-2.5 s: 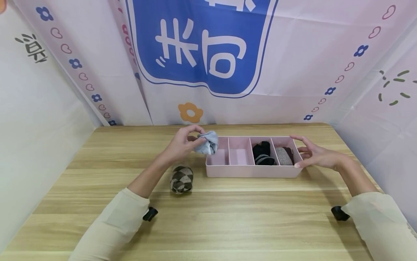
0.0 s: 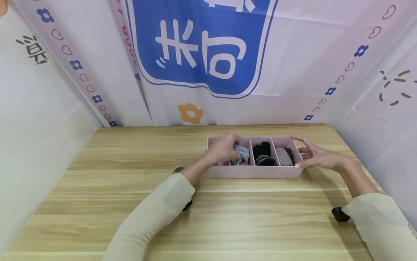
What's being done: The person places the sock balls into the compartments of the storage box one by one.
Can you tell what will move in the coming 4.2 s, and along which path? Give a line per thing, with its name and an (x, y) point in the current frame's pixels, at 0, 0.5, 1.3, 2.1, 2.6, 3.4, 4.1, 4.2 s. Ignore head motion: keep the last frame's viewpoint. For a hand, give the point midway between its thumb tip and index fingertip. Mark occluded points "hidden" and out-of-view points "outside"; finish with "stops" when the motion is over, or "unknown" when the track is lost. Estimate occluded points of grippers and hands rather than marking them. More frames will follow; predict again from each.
left hand: (235, 152) (236, 151) (212, 145) (188, 158) (181, 167) (180, 176) stops

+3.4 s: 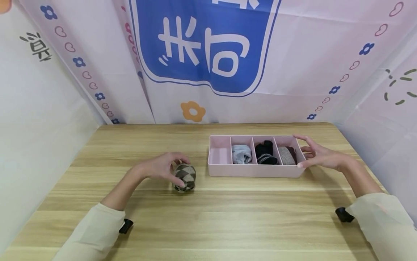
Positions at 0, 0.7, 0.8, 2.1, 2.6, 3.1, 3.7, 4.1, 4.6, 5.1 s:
brown argyle sock ball: (184, 178) (185, 177) (185, 177) (190, 166) (193, 158) (196, 151) (201, 146) (206, 144) (212, 143) (219, 146)
left hand: (182, 175) (183, 176) (184, 176) (187, 163) (189, 155) (191, 147) (196, 143) (201, 142) (208, 140) (215, 142)

